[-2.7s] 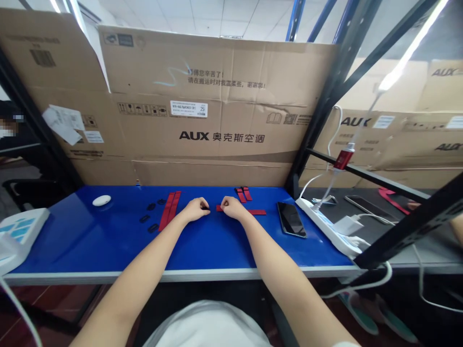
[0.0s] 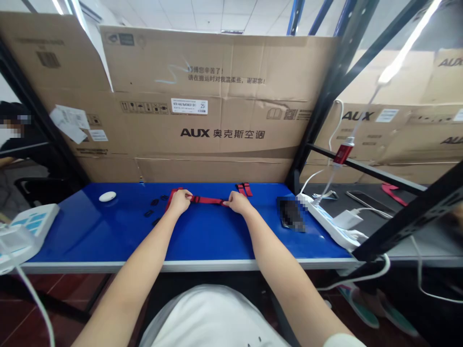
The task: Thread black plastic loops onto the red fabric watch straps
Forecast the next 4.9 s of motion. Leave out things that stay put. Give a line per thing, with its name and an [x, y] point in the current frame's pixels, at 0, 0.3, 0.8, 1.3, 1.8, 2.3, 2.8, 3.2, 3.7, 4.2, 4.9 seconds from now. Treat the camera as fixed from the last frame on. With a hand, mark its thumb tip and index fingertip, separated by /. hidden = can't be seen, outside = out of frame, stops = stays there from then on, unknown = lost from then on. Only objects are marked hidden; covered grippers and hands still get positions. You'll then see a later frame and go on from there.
left hand: [196, 197]/[192, 196] [203, 192]/[199, 193] [209, 192]/[209, 191] [212, 198]/[212, 195] [212, 205]/[213, 198] [215, 202]/[215, 195] [211, 198]/[208, 192] [211, 196]/[208, 193] [209, 197]/[208, 194] [204, 210]/[205, 207] [212, 208]/[213, 206]
right hand: [223, 204]/[231, 201] [218, 194]/[218, 196] [213, 196]/[214, 193] [212, 200]/[215, 201] [214, 204]/[216, 202] [212, 197]/[215, 195] [212, 200]/[212, 192] [214, 202]/[212, 193] [215, 203]/[211, 195] [219, 203]/[219, 197] [214, 210]/[218, 198]

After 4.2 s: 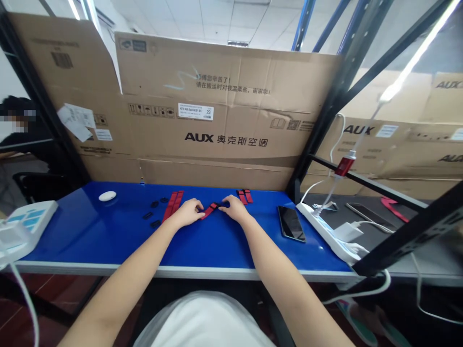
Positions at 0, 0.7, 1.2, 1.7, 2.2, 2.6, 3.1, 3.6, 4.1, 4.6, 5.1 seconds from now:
red fabric watch strap: [210, 210] [212, 204] [210, 204] [210, 204] [210, 204] [210, 204] [210, 204] [237, 196] stops
red fabric watch strap: [177, 202] [177, 202] [177, 202] [177, 202] [177, 202] [177, 202] [183, 209] [190, 210] [209, 222] [213, 224] [217, 224]
left hand: [205, 215]/[205, 212] [212, 213]/[214, 211] [208, 217]/[213, 209] [208, 215]/[209, 204] [208, 213]/[205, 204] [206, 212]/[201, 204] [202, 214]/[197, 208] [207, 218]/[208, 211] [165, 195]/[166, 195] [168, 201]/[161, 200] [172, 200]/[171, 197]
right hand: [220, 208]/[220, 202] [215, 215]/[219, 203] [213, 216]/[219, 203] [213, 214]/[218, 201] [212, 214]/[218, 202] [212, 214]/[218, 202] [219, 212]/[216, 204] [232, 207]/[232, 200] [214, 218]/[213, 214] [209, 225]/[207, 218] [207, 225]/[208, 220]

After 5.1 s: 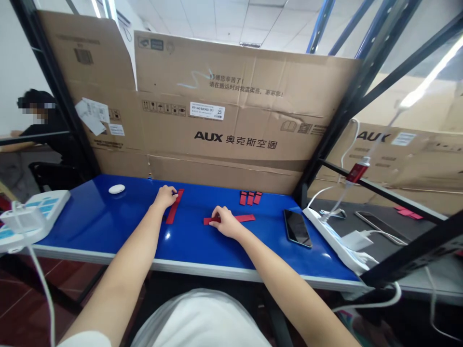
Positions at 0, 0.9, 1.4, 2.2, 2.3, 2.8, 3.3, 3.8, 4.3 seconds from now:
red fabric watch strap: [229, 220] [234, 215] [238, 214] [240, 214] [241, 214] [242, 215] [236, 209] [228, 205] [229, 210]
black plastic loop: [174, 193] [214, 209] hidden hidden hidden hidden hidden hidden hidden
black plastic loop: [162, 218] [162, 218] [182, 211] [217, 199] [219, 200] [222, 206] [223, 203] hidden hidden
left hand: [178, 196]/[177, 194] [215, 212]/[216, 206] [173, 213]/[173, 210] [220, 199]/[219, 200] [222, 201]/[222, 201] [223, 206]/[224, 204] [223, 204]/[223, 201] [225, 207]/[226, 203] [225, 212]/[227, 209]
right hand: [212, 223]/[213, 218] [218, 209]/[218, 208] [222, 207]/[223, 208] [225, 207]/[225, 208] [225, 206]/[226, 208] [227, 206]/[227, 207] [229, 205]/[231, 204] [230, 204]/[230, 200] [227, 208]/[229, 209]

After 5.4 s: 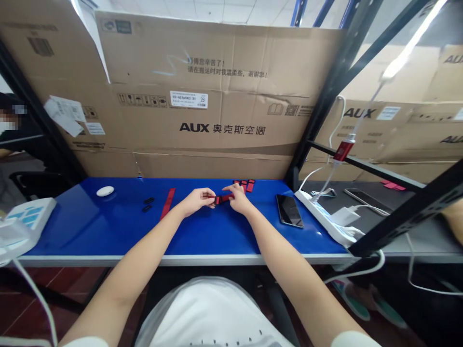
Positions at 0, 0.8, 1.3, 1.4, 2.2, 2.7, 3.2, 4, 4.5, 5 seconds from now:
red fabric watch strap: [224, 199] [217, 198] [216, 205] [216, 202] [214, 196] [213, 195] [217, 195] [220, 196] [214, 202] [207, 198]
left hand: [218, 200]/[215, 198] [215, 193]/[209, 193] [220, 200]/[217, 200] [219, 199]/[218, 197] [219, 202]/[219, 193] [219, 201]/[218, 193] [218, 199]/[216, 192] [217, 196]/[214, 193] [210, 203]/[208, 200] [211, 209]/[215, 205]
right hand: [226, 197]/[223, 191] [218, 196]/[220, 200] [216, 205]/[219, 209] [217, 202]/[220, 205] [219, 198]/[219, 200] [219, 197]/[221, 193] [215, 200]/[217, 192] [215, 202]/[217, 194] [218, 206]/[216, 197] [214, 206]/[216, 198]

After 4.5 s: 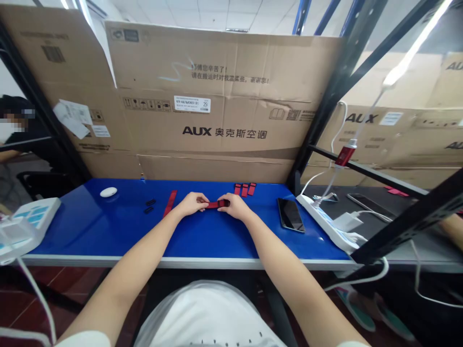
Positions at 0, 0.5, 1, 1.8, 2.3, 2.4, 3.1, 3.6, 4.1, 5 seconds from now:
red fabric watch strap: [215, 204] [208, 201] [207, 200] [202, 199] [206, 196] [207, 195] [233, 190] stops
red fabric watch strap: [169, 204] [169, 204] [169, 204] [167, 208] [183, 204] [184, 204] [210, 209] [210, 217] [222, 209] [227, 199]
black plastic loop: [150, 202] [150, 202] [150, 202] [150, 202] [150, 202] [150, 202] [150, 202] [155, 202] [196, 193] hidden
left hand: [211, 205]/[209, 203] [212, 212]/[216, 208] [207, 211]/[202, 199] [196, 204]/[184, 198] [196, 211]/[196, 203] [197, 212]/[200, 202] [179, 195]/[184, 191] [159, 202]/[155, 200] [199, 194]/[194, 190] [180, 196]/[177, 194]
right hand: [219, 209]/[217, 199] [215, 209]/[218, 201] [210, 213]/[216, 197] [206, 212]/[202, 199] [205, 213]/[198, 200] [205, 211]/[200, 200] [212, 212]/[212, 207] [205, 219]/[205, 210] [209, 201]/[210, 206] [220, 193]/[224, 196]

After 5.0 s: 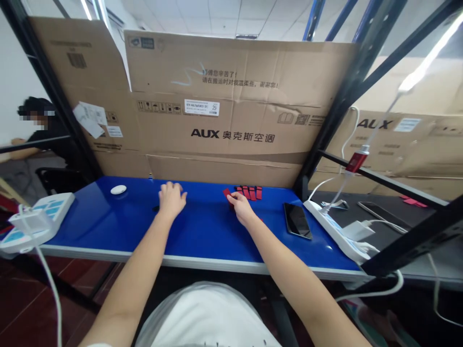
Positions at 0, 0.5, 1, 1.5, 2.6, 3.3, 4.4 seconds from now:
red fabric watch strap: [234, 200] [237, 210] [237, 210] [224, 205] [228, 204] [230, 205] [219, 200]
black plastic loop: [156, 208] [196, 206] [211, 204] [210, 202] hidden hidden [203, 196]
left hand: [187, 196]/[184, 194] [199, 209]/[194, 205] [214, 203]/[212, 204] [217, 206]/[218, 202] [216, 205]/[218, 204] [218, 205]/[218, 204] [204, 195]/[201, 195]
right hand: [226, 195]/[230, 198] [220, 204]/[221, 206] [222, 207]/[222, 209] [219, 203]/[218, 199] [219, 203]/[221, 203] [216, 208]/[218, 203] [229, 207]/[230, 203]

